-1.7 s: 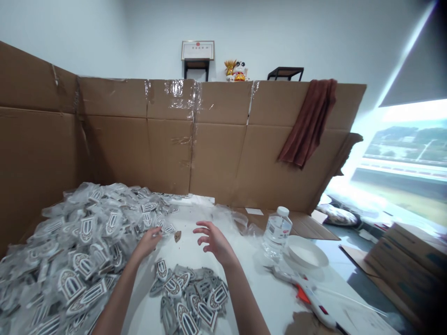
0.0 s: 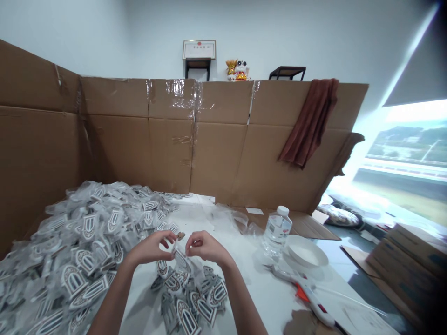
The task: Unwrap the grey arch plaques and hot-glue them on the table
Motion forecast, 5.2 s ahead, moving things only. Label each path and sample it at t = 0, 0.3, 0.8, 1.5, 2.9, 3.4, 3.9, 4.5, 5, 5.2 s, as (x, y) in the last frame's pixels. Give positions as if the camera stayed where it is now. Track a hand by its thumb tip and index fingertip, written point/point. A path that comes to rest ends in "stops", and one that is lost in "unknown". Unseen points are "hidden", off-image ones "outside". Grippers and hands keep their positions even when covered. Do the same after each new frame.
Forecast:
grey arch plaque: (182, 261) (180, 262) (184, 279) stops
grey arch plaque: (171, 230) (171, 230) (171, 230) (170, 231) (182, 256) (193, 258) (204, 259) stops
clear plastic wrapper: (171, 230) (171, 230) (171, 230) (170, 232) (181, 252) (195, 260) hidden hidden hidden hidden
grey arch plaque: hidden hidden hidden hidden hidden hidden (160, 230) (188, 231) (189, 248) (185, 253)
clear plastic wrapper: hidden hidden hidden hidden hidden hidden (160, 230) (187, 231) (189, 247) (185, 251)
left hand: (171, 258)/(175, 244) (169, 259)/(170, 255) (162, 257)/(163, 251) (163, 249)/(168, 237) (177, 237)/(174, 235) (161, 242)/(164, 236) (161, 247)/(163, 237) (172, 241)/(181, 230) (173, 247)/(185, 242) (174, 249)/(185, 242)
right hand: (189, 253)/(186, 254) (189, 253)/(186, 251) (195, 239)/(196, 237) (208, 219)/(208, 218) (192, 254)/(189, 254) (196, 246)/(192, 245) (205, 220)/(206, 213) (197, 224)/(191, 228) (192, 239)/(192, 236) (192, 242)/(191, 237)

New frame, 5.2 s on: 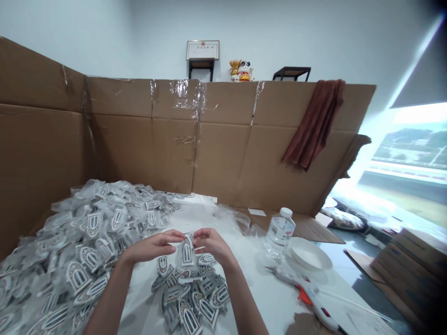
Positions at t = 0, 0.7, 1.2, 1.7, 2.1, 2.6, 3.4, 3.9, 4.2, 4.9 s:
grey arch plaque: (187, 252) (189, 250) (188, 259) (187, 269) (187, 269) (187, 269) (187, 269) (187, 269) (187, 269) hidden
clear plastic wrapper: (187, 250) (189, 249) (188, 259) hidden hidden hidden hidden hidden hidden hidden
grey arch plaque: hidden hidden hidden hidden (162, 233) (183, 265) (194, 246) (194, 246) (194, 246) hidden
clear plastic wrapper: hidden hidden hidden hidden (162, 233) (182, 262) hidden hidden hidden hidden
grey arch plaque: hidden hidden hidden hidden hidden hidden hidden hidden (149, 232) (187, 248)
clear plastic wrapper: hidden hidden hidden hidden hidden hidden hidden hidden (149, 232) (187, 245)
left hand: (176, 248)/(188, 241) (178, 246)/(187, 241) (158, 241)/(161, 233) unknown
right hand: (194, 242)/(193, 237) (200, 245)/(195, 230) (199, 245)/(193, 231) (216, 222)/(218, 219) (202, 225)/(201, 224) (188, 254)/(185, 255) (211, 219)/(210, 216) (210, 219)/(209, 215) (210, 219)/(207, 216) (195, 238)/(195, 241)

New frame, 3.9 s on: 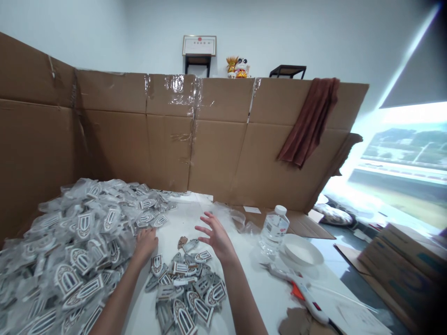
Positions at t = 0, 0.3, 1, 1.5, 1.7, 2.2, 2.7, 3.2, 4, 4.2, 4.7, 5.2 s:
grey arch plaque: hidden (144, 231) (182, 247) hidden hidden hidden hidden hidden hidden hidden hidden hidden
clear plastic wrapper: hidden (144, 231) (182, 244) (190, 252) (192, 222) hidden hidden hidden hidden hidden hidden hidden
grey arch plaque: hidden hidden hidden hidden hidden (141, 230) (166, 239) (173, 248) (177, 245) (180, 251) (183, 260) (185, 262)
clear plastic wrapper: hidden hidden hidden hidden hidden (141, 230) (166, 238) (173, 246) (177, 243) (180, 249) (183, 258) (185, 261)
left hand: (155, 238)/(156, 231) (159, 234)/(159, 229) (171, 227)/(180, 228) (173, 231)/(176, 235) (165, 232)/(167, 233) (142, 241)/(149, 236) (159, 238)/(166, 228) (171, 237)/(171, 229) (176, 237)/(176, 230) (171, 248)/(177, 237) (159, 250)/(167, 241) (148, 243)/(154, 237)
right hand: (206, 217)/(205, 213) (206, 218)/(203, 215) (190, 237)/(190, 239) (195, 237)/(195, 239) (204, 220)/(206, 220) (202, 219)/(203, 214) (190, 228)/(188, 225) (183, 243)/(183, 246) (187, 240)/(186, 240) (190, 244)/(187, 241) (190, 248)/(186, 245) (187, 248)/(183, 245)

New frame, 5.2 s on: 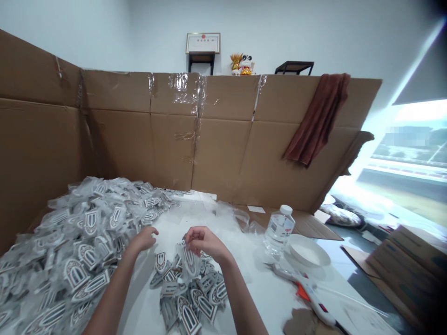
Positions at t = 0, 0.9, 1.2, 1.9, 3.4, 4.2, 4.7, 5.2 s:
left hand: (152, 241)/(158, 235) (151, 247)/(157, 238) (155, 247)/(156, 244) (154, 240)/(153, 241) (172, 235)/(170, 235) stops
right hand: (192, 246)/(188, 244) (197, 249)/(197, 253) (198, 246)/(199, 249) (199, 265)/(196, 253) (211, 221)/(216, 213) (210, 219)/(212, 208) (192, 210)/(193, 205) unknown

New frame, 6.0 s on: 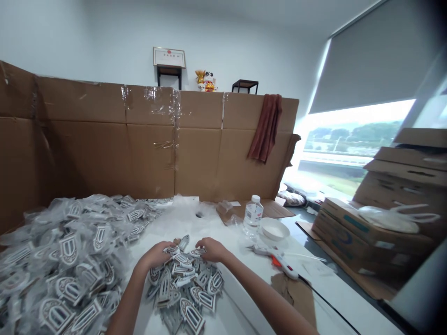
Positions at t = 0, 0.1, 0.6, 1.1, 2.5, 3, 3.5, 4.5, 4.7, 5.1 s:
grey arch plaque: (198, 251) (199, 252) (225, 264) (225, 268) stops
grey arch plaque: hidden hidden hidden (216, 287) (231, 318) (231, 318) (231, 318) (231, 318) (231, 318) (212, 323)
grey arch plaque: hidden hidden hidden hidden hidden hidden hidden (236, 301) (232, 304) (224, 307)
grey arch plaque: (191, 316) (191, 316) (191, 316) (191, 326) (186, 323) (185, 317) (182, 318) outside outside outside
left hand: (169, 257)/(176, 246) (170, 258)/(177, 247) (171, 264)/(176, 246) outside/(199, 319) outside/(189, 311) (194, 332)/(187, 303) (192, 334)/(190, 303) outside/(175, 314) outside/(156, 327) outside/(160, 316)
right hand: (204, 256)/(196, 249) (206, 257)/(199, 247) (233, 265)/(228, 259) (224, 293)/(213, 281) unknown

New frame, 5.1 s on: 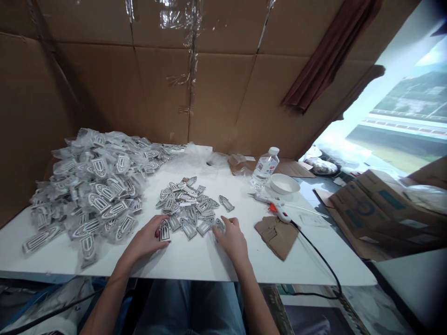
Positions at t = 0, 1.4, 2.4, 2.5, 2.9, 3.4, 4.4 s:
grey arch plaque: (226, 203) (226, 203) (226, 203) (226, 203) (226, 203) (228, 216) (230, 231)
grey arch plaque: (165, 231) (162, 233) hidden hidden hidden hidden (162, 222)
pile of unwrapped grey plaques: (186, 204) (186, 204) (186, 201) (186, 200) (186, 195) stops
left hand: (165, 240)/(170, 219) (163, 228)/(164, 220) (183, 253)/(183, 224) (185, 251)/(184, 222) (185, 227)/(185, 210) (184, 232)/(185, 215) (194, 221)/(200, 209)
right hand: (216, 226)/(221, 218) (207, 237)/(213, 217) (192, 246)/(193, 220) (191, 244)/(193, 221) (199, 218)/(201, 205) (228, 219)/(225, 215) (233, 244)/(226, 223)

